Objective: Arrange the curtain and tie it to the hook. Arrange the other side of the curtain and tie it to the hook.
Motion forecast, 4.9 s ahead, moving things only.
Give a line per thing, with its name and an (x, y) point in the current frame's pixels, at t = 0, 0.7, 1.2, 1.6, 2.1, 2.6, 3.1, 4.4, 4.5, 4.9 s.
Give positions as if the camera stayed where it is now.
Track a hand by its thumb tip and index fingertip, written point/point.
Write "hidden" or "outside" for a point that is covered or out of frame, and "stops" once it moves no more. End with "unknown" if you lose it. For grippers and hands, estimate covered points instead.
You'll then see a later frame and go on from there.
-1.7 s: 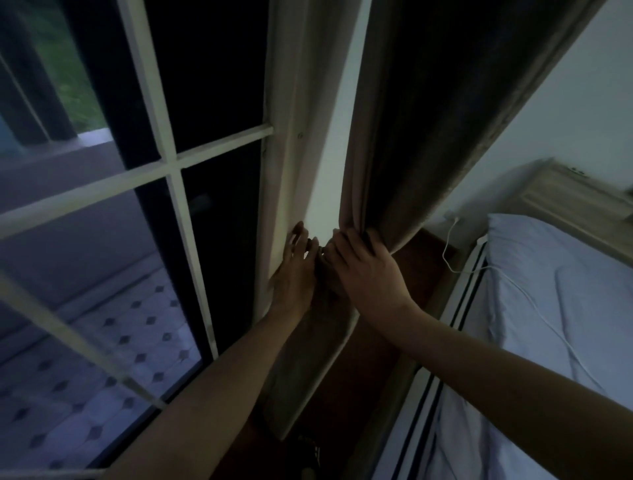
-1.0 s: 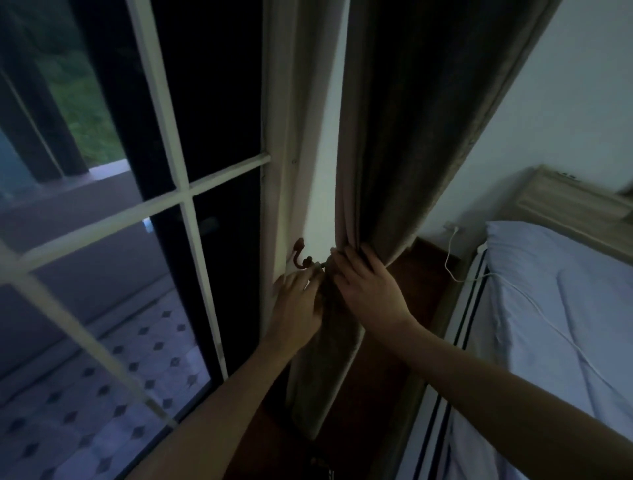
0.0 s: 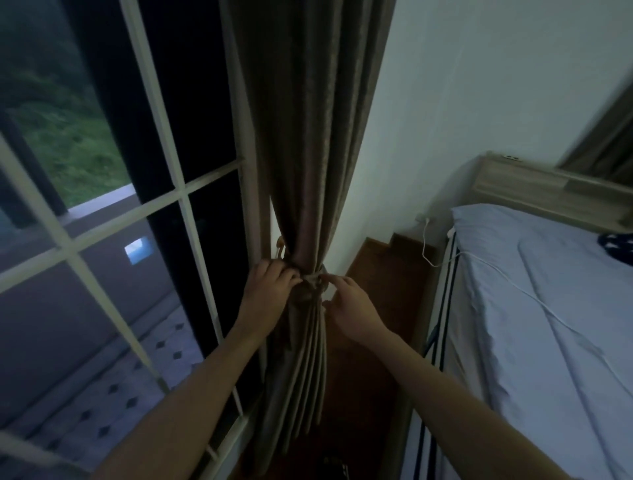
brown pleated curtain: (309, 163) (301, 187) (305, 188) (300, 184) (294, 186) (297, 184) (297, 191) (298, 260) stops
left hand: (293, 283)/(294, 277) (295, 315)/(287, 322) (292, 298)/(282, 291) (305, 282)/(298, 281) (278, 262)/(273, 262) (293, 274)/(285, 275) (297, 318)/(289, 320) outside outside outside
right hand: (327, 300)/(324, 273) (327, 301)/(318, 300) (337, 277)/(325, 282) (319, 282)/(319, 286) (316, 264)/(306, 255) (318, 257)/(309, 263) (321, 312)/(314, 306) outside/(231, 455) outside/(217, 478) outside

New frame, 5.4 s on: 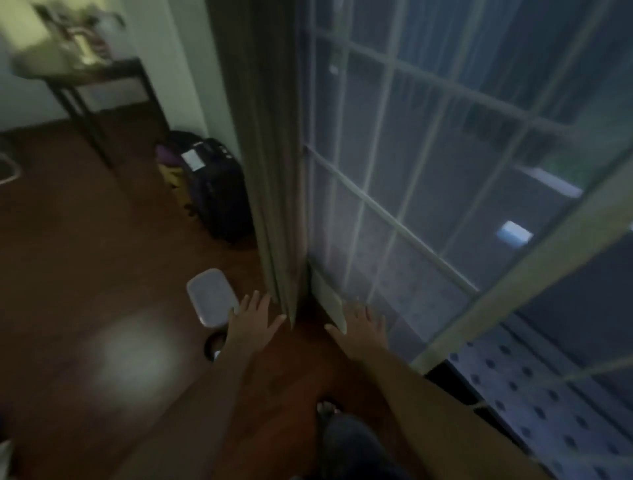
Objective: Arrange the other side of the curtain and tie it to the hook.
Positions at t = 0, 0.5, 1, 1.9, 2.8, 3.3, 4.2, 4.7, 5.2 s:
brown pleated curtain: (265, 139) (265, 139) (265, 139) outside (267, 34) (263, 39) (263, 40) (265, 29) (274, 46)
left hand: (283, 312)/(267, 291) (215, 228)/(200, 217) (182, 103)/(175, 98) outside (169, 50)/(184, 58) (164, 64)/(166, 59) (160, 65)/(160, 55) (174, 60)/(180, 67) (175, 61)/(186, 68)
right hand: (327, 322)/(346, 299) (235, 238)/(250, 221) (181, 113)/(197, 88) (173, 16)/outside (185, 52)/(196, 34) (181, 74)/(186, 66) (173, 108)/(181, 95) (178, 0)/outside (197, 81)/(193, 42)

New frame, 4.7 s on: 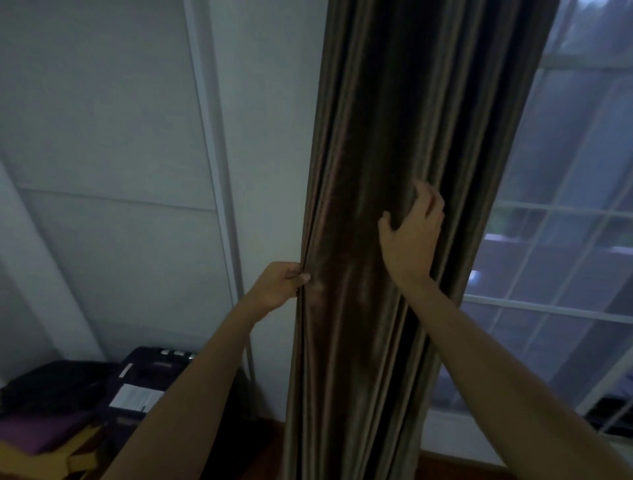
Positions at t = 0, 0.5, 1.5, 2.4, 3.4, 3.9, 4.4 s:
brown pleated curtain: (391, 208) (396, 219) (400, 228) (394, 233) (393, 246) stops
left hand: (307, 276)/(312, 280) (312, 276)/(315, 278) (319, 302)/(333, 292) (334, 284)/(325, 295) (330, 290)/(333, 294) (346, 299)/(353, 295) (342, 291)/(344, 295)
right hand: (388, 213)/(416, 183) (361, 286)/(371, 247) (323, 328)/(332, 288) (407, 256)/(428, 218) (340, 331)/(342, 295) (347, 341)/(352, 305) (418, 279)/(414, 258)

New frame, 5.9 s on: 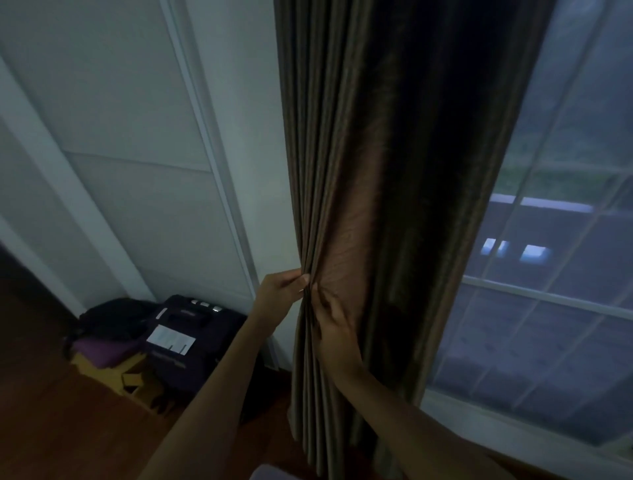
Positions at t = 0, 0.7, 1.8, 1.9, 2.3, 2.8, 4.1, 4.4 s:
brown pleated curtain: (386, 213) (395, 204) (372, 210) (371, 215) (367, 231) stops
left hand: (307, 278)/(315, 275) (329, 268)/(323, 278) (340, 271)/(343, 279) (339, 273)/(346, 276) (342, 279)/(339, 272) (349, 282)/(349, 263) (352, 291)/(348, 293) (352, 289)/(352, 287)
right hand: (320, 318)/(316, 283) (401, 267)/(409, 237) (342, 311)/(347, 273) (342, 313)/(347, 274) (341, 332)/(338, 288) (355, 295)/(378, 261) (354, 329)/(360, 304) (358, 305)/(365, 283)

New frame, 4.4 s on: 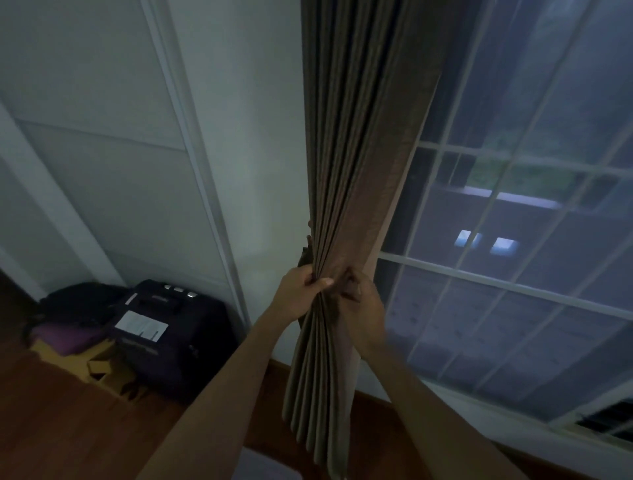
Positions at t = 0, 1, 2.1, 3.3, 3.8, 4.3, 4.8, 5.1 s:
brown pleated curtain: (351, 218) (349, 183) (354, 184) (353, 194) (354, 191) (355, 186) (359, 182) (360, 180)
brown fabric tieback: (304, 257) (304, 257) (304, 257) (311, 270) (339, 293) (336, 301) (343, 296) (338, 299)
left hand: (331, 278)/(331, 276) (332, 279)/(320, 263) (336, 254)/(336, 239) (303, 267)/(311, 271) (333, 269)/(317, 263) (327, 277)/(318, 277) (341, 291)/(327, 245) (353, 280)/(344, 260)
right hand: (336, 294)/(344, 272) (333, 256)/(338, 251) (336, 246)/(356, 228) (333, 242)/(348, 235) (333, 260)/(347, 250) (334, 261)/(347, 248) (336, 261)/(350, 247) (338, 260)/(352, 246)

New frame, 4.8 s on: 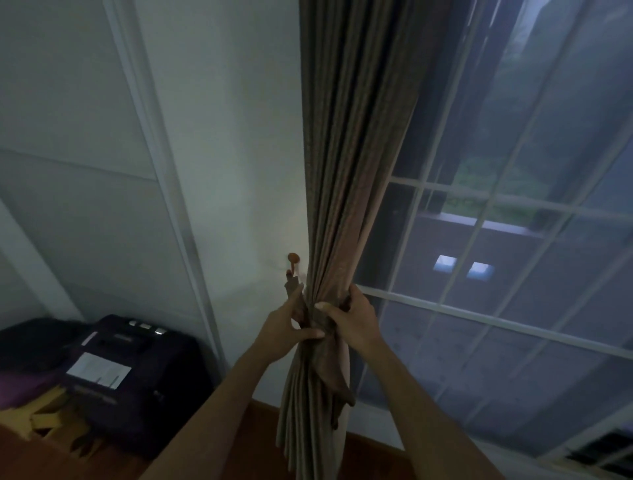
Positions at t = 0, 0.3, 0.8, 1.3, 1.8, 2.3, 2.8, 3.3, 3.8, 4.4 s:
brown pleated curtain: (341, 218) (342, 215) (343, 218) (338, 221) (322, 217) (315, 220) (317, 220) (320, 216) (315, 215) (324, 239)
brown fabric tieback: (327, 354) (321, 357) (323, 360) (337, 334) (315, 329) (307, 330) (308, 331) (307, 334) (297, 328) (302, 337)
left hand: (324, 334)/(308, 283) (337, 321)/(326, 298) (338, 313)/(323, 299) (338, 317)/(323, 296) (321, 316)/(310, 305) (288, 324)/(299, 319) (296, 314)/(298, 311) (294, 310)/(293, 301) (255, 278)/(260, 275) (270, 324)/(265, 344)
right hand: (319, 302)/(333, 285) (321, 301)/(335, 284) (341, 344)/(341, 343) (355, 323)/(358, 324) (328, 326)/(326, 316) (297, 335)/(313, 309) (301, 327)/(313, 309) (298, 340)/(317, 310) (302, 337)/(303, 317) (311, 345)/(316, 322)

